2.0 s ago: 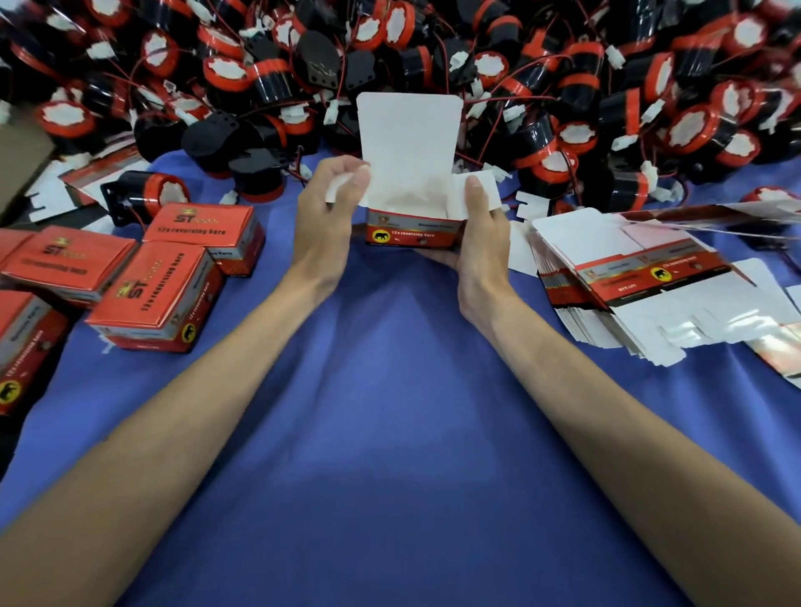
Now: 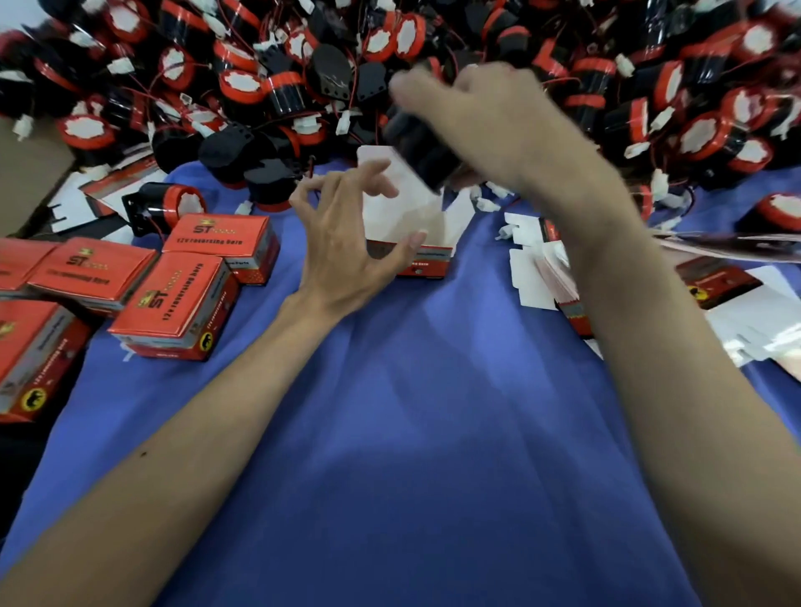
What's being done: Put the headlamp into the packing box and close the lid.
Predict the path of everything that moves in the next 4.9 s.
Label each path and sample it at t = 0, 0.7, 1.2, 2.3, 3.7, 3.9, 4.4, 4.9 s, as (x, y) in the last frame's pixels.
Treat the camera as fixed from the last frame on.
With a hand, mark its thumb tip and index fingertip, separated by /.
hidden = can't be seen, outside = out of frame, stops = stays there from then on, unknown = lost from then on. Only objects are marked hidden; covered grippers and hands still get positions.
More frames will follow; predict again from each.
red cardboard packing box: (411, 248) (411, 248) (411, 253) (418, 249) (401, 227) (398, 227) (417, 237) (419, 237)
black and red round headlamp: (422, 144) (366, 185) (407, 188) (418, 196) (397, 222) (395, 225) (415, 227) (415, 227)
left hand: (419, 210)/(381, 176) (388, 206)/(326, 150) (411, 215)/(358, 136) (433, 242)/(370, 176) (429, 254)/(380, 205) (431, 257)/(384, 205) (434, 257)/(383, 198) (438, 257)/(390, 187)
right hand: (389, 72)/(429, 136) (380, 202)/(406, 175) (363, 210)/(412, 193) (389, 191)/(432, 194) (420, 208)/(435, 225) (417, 218)/(434, 229) (453, 222)/(446, 214) (445, 218)/(453, 234)

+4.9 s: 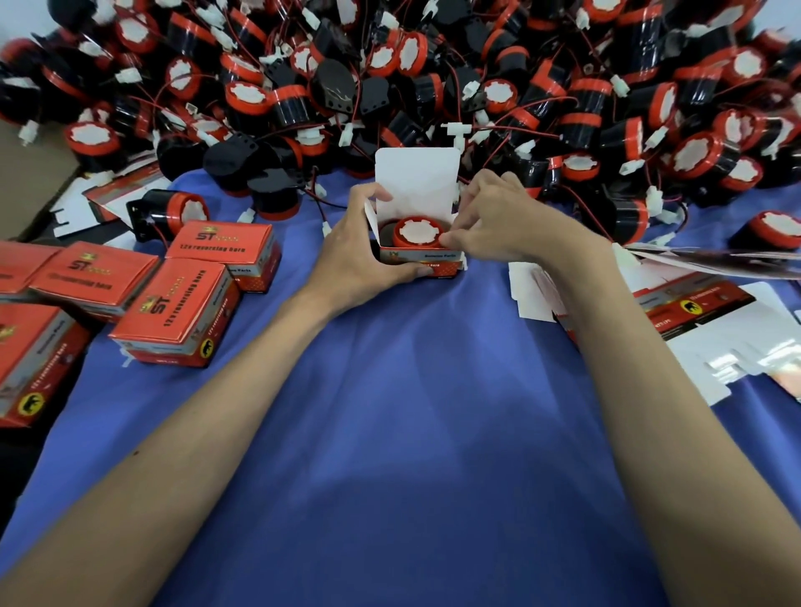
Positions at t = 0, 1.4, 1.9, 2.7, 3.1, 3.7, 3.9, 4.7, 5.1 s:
red cardboard packing box: (419, 248) (412, 251) (411, 253) (409, 251) (404, 253) (410, 252) (410, 254) (408, 251) (401, 245)
left hand: (438, 267)/(391, 198) (404, 228)/(382, 219) (390, 199)/(402, 230) (388, 213)/(385, 190) (391, 215)/(391, 199) (401, 233)/(406, 205) (399, 243)/(402, 212) (394, 241)/(400, 215) (383, 240)/(381, 207)
right hand: (445, 229)/(453, 245) (449, 153)/(419, 168) (416, 186)/(420, 194) (410, 213)/(405, 201) (424, 214)/(414, 198) (420, 232)/(423, 206) (420, 243)/(420, 214) (428, 237)/(426, 215) (436, 232)/(422, 187)

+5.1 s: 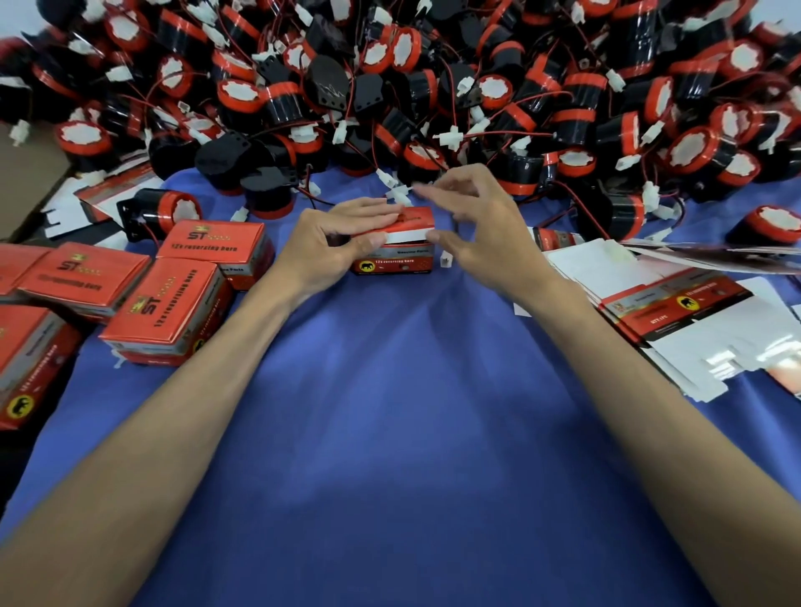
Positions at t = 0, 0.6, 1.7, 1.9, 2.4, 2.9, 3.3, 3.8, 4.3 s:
red cardboard packing box: (396, 243) (393, 247) (403, 249) (401, 247) (404, 256) (423, 248) (408, 252) (407, 263) (409, 270)
left hand: (377, 238)/(375, 204) (380, 244)/(378, 210) (396, 235)/(396, 224) (396, 245)/(397, 225) (395, 244)/(401, 225) (433, 299)/(403, 198) (416, 281)/(389, 198) (418, 301)/(396, 222) (420, 303)/(396, 235)
right hand: (431, 230)/(415, 184) (418, 245)/(408, 211) (406, 246)/(404, 202) (409, 257)/(408, 194) (416, 237)/(399, 200) (402, 228)/(417, 207) (399, 216)/(383, 184) (398, 235)/(381, 193) (393, 254)/(377, 206)

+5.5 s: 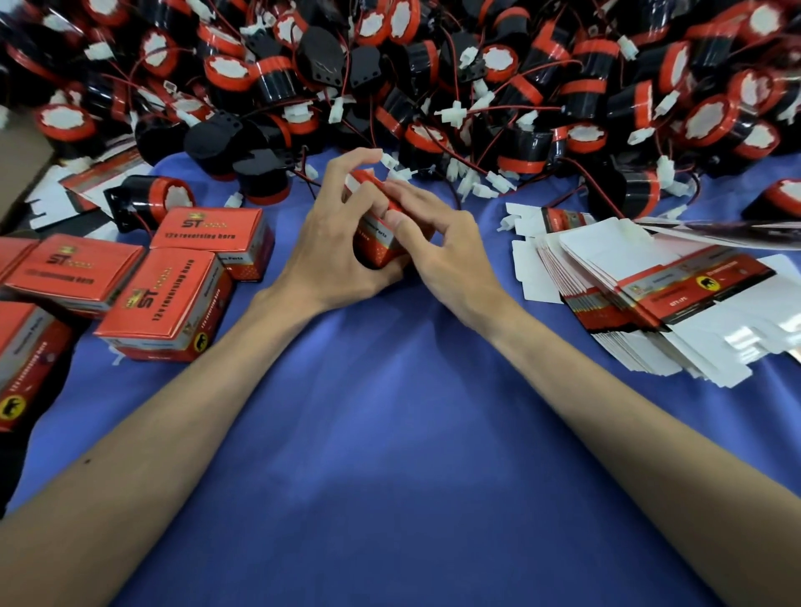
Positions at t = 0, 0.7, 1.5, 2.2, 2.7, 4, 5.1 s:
red cardboard packing box: (382, 223) (385, 218) (393, 216) (396, 204) (400, 226) (415, 223) (425, 230)
left hand: (411, 248)/(381, 214) (407, 255)/(377, 214) (416, 254)/(390, 236) (406, 242)/(402, 237) (369, 181)/(368, 161) (411, 200)/(402, 192) (403, 193)/(406, 195)
right hand: (393, 217)/(385, 189) (386, 239)/(380, 183) (394, 239)/(384, 179) (400, 223)/(406, 165) (414, 219)/(371, 171) (416, 214)/(433, 194) (413, 223)/(443, 209)

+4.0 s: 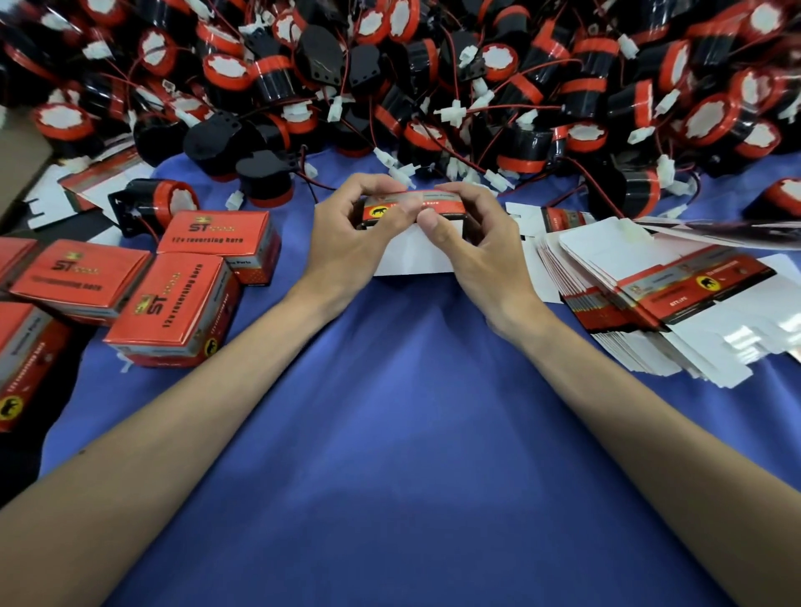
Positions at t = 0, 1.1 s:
right hand: (416, 214)/(432, 193) (413, 223)/(442, 209)

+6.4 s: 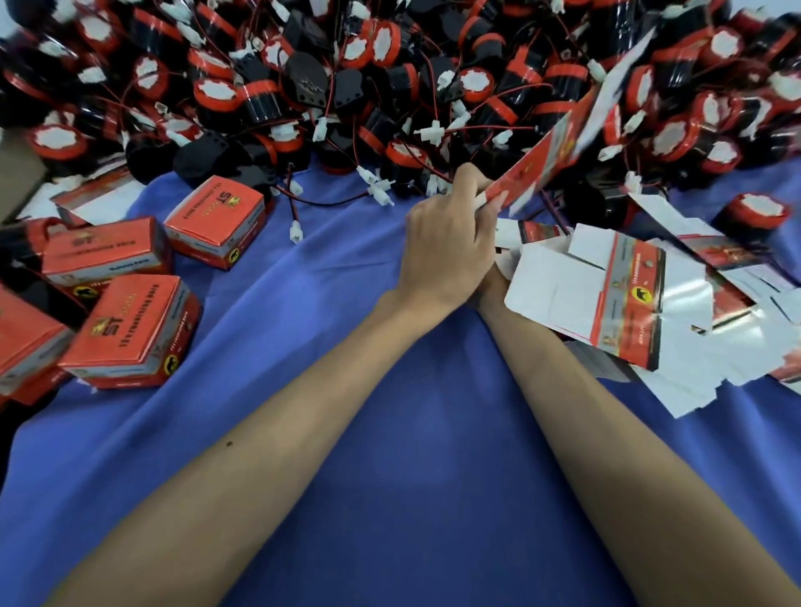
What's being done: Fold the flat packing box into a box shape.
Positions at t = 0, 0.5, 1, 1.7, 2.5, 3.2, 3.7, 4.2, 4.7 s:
flat red and white packing box: (557, 140) (398, 178) (427, 168) (417, 176) (408, 202) (394, 223) (371, 206) (383, 204) (419, 200)
left hand: (486, 190)/(478, 197) (360, 206)/(348, 185) (409, 233)/(368, 184) (373, 209)/(394, 210) (361, 218)/(361, 199) (362, 222)/(336, 177) (373, 176)/(346, 152) (386, 224)/(384, 181) (389, 220)/(396, 181)

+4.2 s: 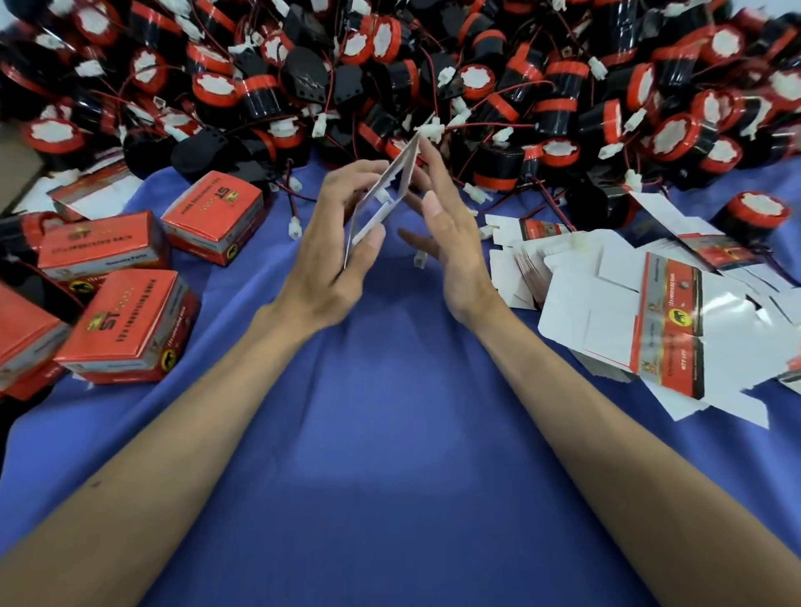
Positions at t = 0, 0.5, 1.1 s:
flat red and white packing box: (383, 200) (419, 197) (363, 224)
left hand: (386, 220)/(384, 177) (389, 216)/(397, 177) (388, 218)/(335, 171)
right hand: (422, 197)/(427, 149) (443, 186)/(481, 135) (393, 230)/(384, 185)

